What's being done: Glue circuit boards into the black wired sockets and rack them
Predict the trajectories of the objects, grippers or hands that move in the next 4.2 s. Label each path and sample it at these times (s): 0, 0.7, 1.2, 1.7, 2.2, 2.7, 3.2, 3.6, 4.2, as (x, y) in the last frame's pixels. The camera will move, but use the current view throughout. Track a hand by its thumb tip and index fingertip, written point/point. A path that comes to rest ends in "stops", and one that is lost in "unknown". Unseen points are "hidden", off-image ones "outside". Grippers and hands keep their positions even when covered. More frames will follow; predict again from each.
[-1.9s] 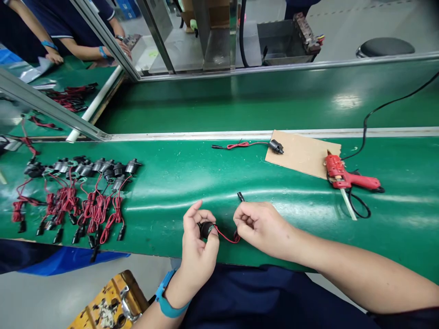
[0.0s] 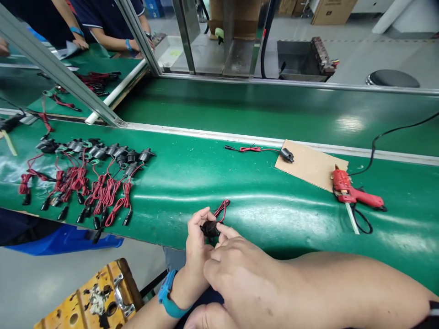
black socket with red-black wire: (210, 228) (213, 228) (189, 245) (128, 304) outside outside outside outside outside
left hand: (219, 233)/(206, 210) (224, 226)/(208, 204) (176, 235)/(192, 223) (136, 294)/(133, 272) outside outside outside outside outside
right hand: outside/(204, 276) (250, 207)/(245, 205) (221, 202)/(218, 188) (144, 263)/(149, 264) (106, 328)/(122, 325) (143, 294)/(141, 287) (153, 290)/(155, 280) (152, 295)/(157, 285) (155, 298)/(161, 285)

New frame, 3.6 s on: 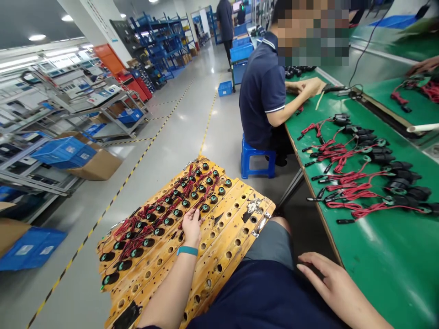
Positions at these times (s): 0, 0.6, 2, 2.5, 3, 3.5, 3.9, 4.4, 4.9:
black socket with red-black wire: (418, 194) (418, 194) (418, 194) (418, 194) (419, 222) outside outside outside outside
black socket with red-black wire: (406, 202) (406, 202) (406, 202) (406, 202) (435, 246) outside outside outside outside
left hand: (196, 209)/(195, 208) (201, 216)/(195, 214) (323, 297)/(307, 293) (384, 235)/(397, 219) (438, 276)/outside outside outside outside outside
right hand: (300, 267)/(298, 263) (299, 271)/(297, 266) outside unknown

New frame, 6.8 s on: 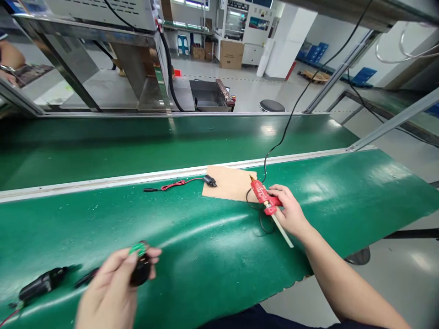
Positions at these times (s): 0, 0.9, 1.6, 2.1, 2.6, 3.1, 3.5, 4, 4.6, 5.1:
black socket with red-black wire: (139, 267) (196, 242) (197, 242) (198, 238) (197, 237) (198, 235) (192, 242) (190, 279) (185, 295) (182, 291)
red hot glue gun: (265, 196) (228, 239) (228, 240) (228, 243) (224, 256) (224, 255) (239, 225) (247, 206) stops
left hand: (152, 249)/(156, 250) (196, 227)/(203, 238) (196, 228)/(202, 238) (194, 231)/(198, 245) (193, 231)/(196, 245) (193, 233)/(195, 248) (187, 238)/(194, 247) (186, 266)/(198, 280) (178, 285)/(192, 278) (180, 293)/(185, 267)
right hand: (272, 205)/(266, 195) (233, 247)/(232, 246) (232, 246)/(239, 250) (234, 249)/(239, 252) (236, 253)/(225, 241) (235, 252)/(222, 239) (243, 228)/(236, 213) (208, 267)/(192, 254) (200, 293)/(197, 298) (195, 287)/(198, 289)

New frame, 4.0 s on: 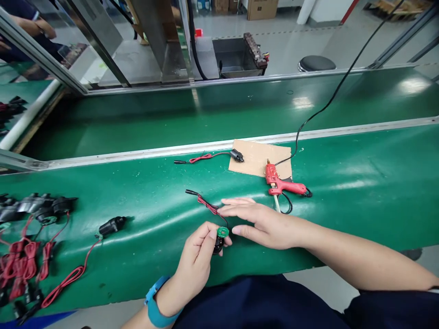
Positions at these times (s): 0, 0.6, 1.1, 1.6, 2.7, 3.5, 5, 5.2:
black socket with red-black wire: (220, 239) (216, 251) (213, 247) (213, 253) (210, 253) (184, 267) outside outside
left hand: (216, 229)/(227, 242) (210, 243)/(221, 240) (211, 248)/(215, 229) (215, 257)/(218, 241) (214, 256)/(218, 235) (195, 271)/(200, 258) outside outside
right hand: (237, 232)/(222, 219) (230, 252)/(227, 255) (226, 247)/(227, 249) (226, 250)/(228, 255) (222, 258)/(225, 259) (190, 274)/(188, 271) outside outside

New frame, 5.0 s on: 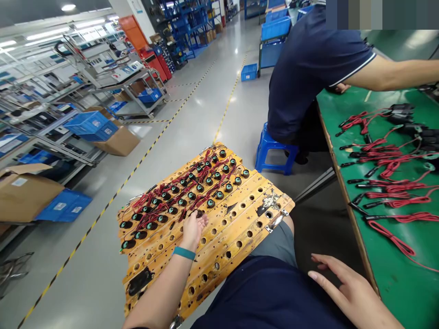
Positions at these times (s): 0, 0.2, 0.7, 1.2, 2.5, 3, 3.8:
left hand: (197, 210)/(198, 214) (201, 207)/(199, 214) (202, 207)/(199, 215) (193, 216)/(191, 220) (195, 211)/(195, 216) (198, 211)/(199, 216) (173, 203)/(172, 211)
right hand: (313, 274)/(312, 258) (312, 274)/(312, 258) (312, 275)/(311, 261) (312, 275)/(312, 262) (202, 220)/(202, 207) (200, 217)/(200, 210) (200, 217)/(201, 212)

